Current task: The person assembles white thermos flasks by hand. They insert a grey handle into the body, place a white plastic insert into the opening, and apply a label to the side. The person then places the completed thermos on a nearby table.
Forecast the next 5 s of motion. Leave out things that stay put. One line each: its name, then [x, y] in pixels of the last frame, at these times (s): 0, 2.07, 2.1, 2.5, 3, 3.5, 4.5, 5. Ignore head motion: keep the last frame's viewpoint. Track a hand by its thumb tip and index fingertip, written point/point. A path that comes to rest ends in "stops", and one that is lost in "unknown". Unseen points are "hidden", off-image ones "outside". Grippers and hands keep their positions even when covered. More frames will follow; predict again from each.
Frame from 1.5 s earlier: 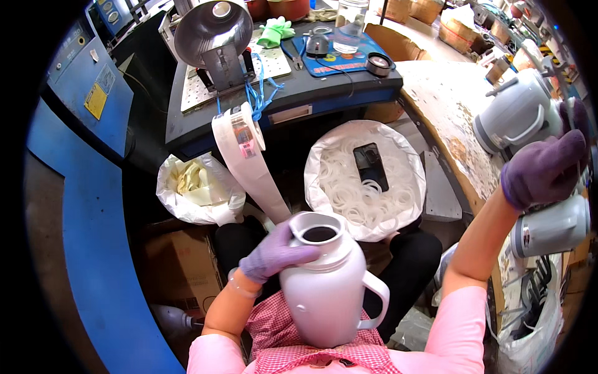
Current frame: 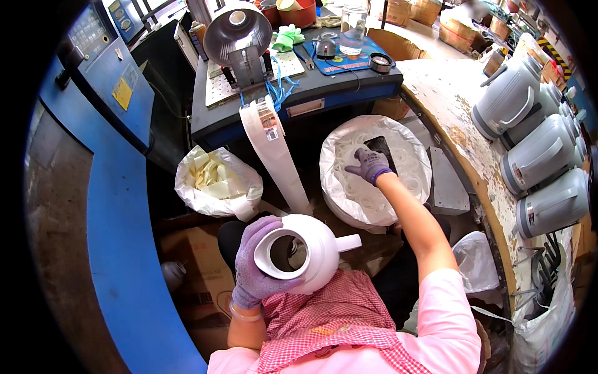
white thermos body: [301, 252] [328, 235] [325, 234] [331, 197] [339, 224] [337, 232] [324, 236] [343, 226]
printed label sticker: hidden hidden hidden hidden [269, 109] [383, 194] [355, 193] [380, 187]
left hand: [307, 275]/[279, 227] [356, 261]/[339, 226] [355, 263]/[338, 228] [301, 268]/[258, 238] [319, 287]/[293, 253] [323, 292]/[291, 257] [320, 289]/[286, 256] [303, 285]/[274, 255]
right hand: [350, 166]/[358, 155] [356, 261]/[341, 256] [357, 265]/[342, 260] [367, 154]/[360, 130] [265, 109]/[265, 104] [398, 189]/[396, 192] [384, 195]/[392, 194] [387, 158]/[388, 158]

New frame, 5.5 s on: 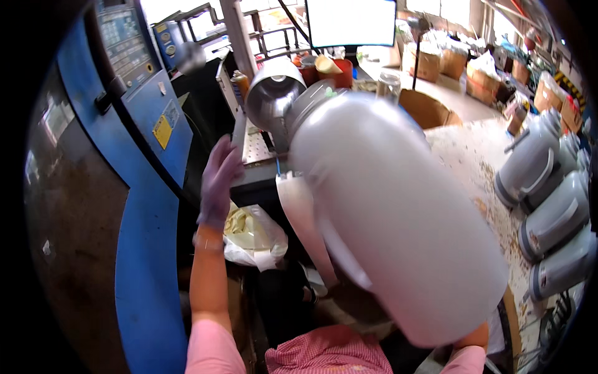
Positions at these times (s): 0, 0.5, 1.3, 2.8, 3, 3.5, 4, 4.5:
white thermos body: [397, 210] [314, 60] [269, 100] [269, 100] [269, 100] [269, 100] [269, 100] hidden
white thermos body: [275, 92] [191, 109] [321, 276] [440, 369] [431, 366] [403, 367] [362, 368] [372, 373]
grey U-shaped handle: hidden hidden hidden [569, 280] hidden [411, 291] [387, 291] [400, 297]
left hand: [224, 156]/[222, 144] [202, 151]/[211, 153] [255, 335]/[261, 288] outside/[342, 365] outside/[333, 363] outside [352, 343]/[352, 309] [360, 347]/[375, 332]
right hand: [443, 251]/[444, 233] [347, 75]/[348, 79] [351, 281]/[342, 233] [560, 284]/[564, 283] unknown

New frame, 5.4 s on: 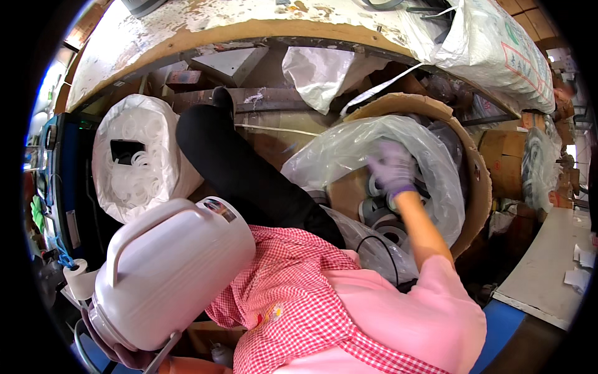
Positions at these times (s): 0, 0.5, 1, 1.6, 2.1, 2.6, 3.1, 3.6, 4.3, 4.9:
white thermos body: [170, 271] [188, 258] [195, 256] [192, 263] [294, 144] [318, 119] [317, 153] [190, 234] [177, 283] [135, 270]
grey U-shaped handle: hidden [92, 326] [101, 312] [108, 327] [192, 175] [227, 129] [143, 161] [133, 317] [142, 300] [122, 327]
grey round thermos base: hidden hidden hidden hidden hidden hidden hidden [324, 162] [213, 240] [143, 196]
large clear plastic bag: [378, 182] [385, 196] [385, 183] [381, 170] [381, 171] [373, 181] [396, 155] stops
left hand: [138, 338]/[91, 319] [135, 322]/[108, 305] [126, 299]/[107, 285] [119, 300]/[105, 281] [248, 144]/[236, 120] [270, 119]/[264, 122] [216, 159]/[209, 136] [153, 306]/[144, 292] [170, 275]/[174, 259] [138, 305]/[136, 289]
right hand: [367, 170]/[376, 156] [437, 198]/[451, 190] [438, 187]/[437, 182] [431, 126]/[436, 116] [411, 145]/[418, 129] [369, 281]/[363, 272] [359, 196]/[361, 181] [336, 184]/[326, 148] [236, 272]/[208, 266] [163, 219]/[123, 201]

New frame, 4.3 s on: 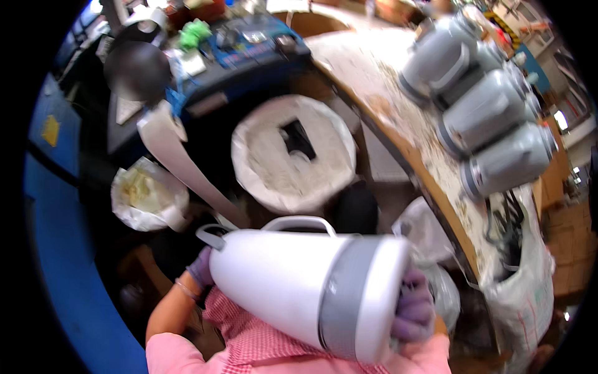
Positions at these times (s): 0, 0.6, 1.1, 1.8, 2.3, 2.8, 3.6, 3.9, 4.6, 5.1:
white thermos body: [294, 285] [271, 233] [251, 253] [253, 288] [372, 196] [466, 110] [425, 58] stops
grey U-shaped handle: [207, 234] [160, 214] [102, 212] [206, 259] [259, 249] hidden hidden hidden hidden hidden
grey round thermos base: [366, 297] [354, 227] [330, 252] [317, 276] [308, 290] [420, 165] [398, 91] stops
assembled thermos with grey base: [507, 161] [507, 161] [507, 161] [507, 161] [507, 161] [507, 161] [507, 161] [519, 177] [504, 128] [504, 128]
left hand: [229, 242]/[243, 239] [176, 215]/[187, 204] [134, 227]/[142, 210] [238, 342]/[213, 287] [255, 292]/[259, 276] [191, 238]/[185, 188] unknown
right hand: [375, 325]/[387, 314] [365, 262]/[380, 235] [336, 278]/[356, 225] [316, 285]/[322, 263] [469, 234]/[441, 199] [485, 135]/[498, 129] [423, 86]/[453, 77] [517, 174]/[538, 193] [446, 121]/[471, 109] [417, 114]/[429, 99]

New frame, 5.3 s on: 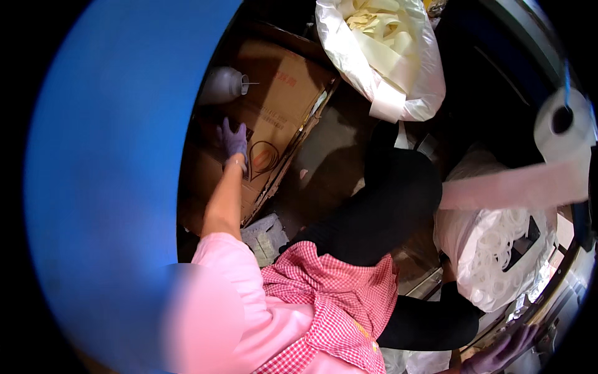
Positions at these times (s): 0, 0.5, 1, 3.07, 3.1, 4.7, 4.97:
white thermos body: [222, 85] [238, 101] outside outside outside [530, 336] [518, 318]
black smartphone: [523, 241] [523, 241] [523, 241] [513, 232] [512, 230] [541, 228] [541, 228]
white plastic stem piece: [250, 83] [231, 102] [137, 239] [510, 271] [512, 261] [495, 226] [504, 257]
left hand: [242, 125]/[225, 117] [283, 108]/[283, 103] [273, 268]/[185, 254] [475, 293]/[496, 241] [476, 284]/[494, 235] [464, 258]/[486, 206] [468, 272]/[488, 238]
right hand: [508, 334]/[522, 326] [465, 314]/[473, 301] [452, 335]/[460, 317] [520, 242]/[521, 240] [518, 238]/[519, 238] [564, 302]/[567, 287] [529, 284]/[540, 254]

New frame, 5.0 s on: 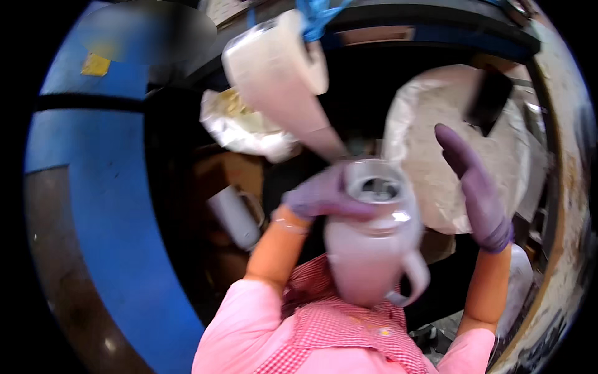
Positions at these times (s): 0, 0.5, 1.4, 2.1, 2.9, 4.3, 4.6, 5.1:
white thermos body: [372, 234] [392, 252] [395, 305] [315, 272] [340, 272] [384, 231] [380, 229] [386, 219]
roll of labels: [276, 61] [276, 61] [276, 61] [276, 61] [276, 61] [270, 61] [245, 78] [299, 74]
white plastic stem piece: [374, 185] [429, 211] hidden hidden hidden hidden hidden hidden
left hand: [371, 220]/[388, 176] [434, 240]/[435, 200] [409, 300]/[428, 252] [302, 303]/[282, 231] [349, 289]/[332, 246] [338, 281]/[323, 248] [341, 277]/[323, 240] [344, 280]/[326, 239]
right hand: [460, 172]/[452, 133] [402, 254]/[427, 222] unknown

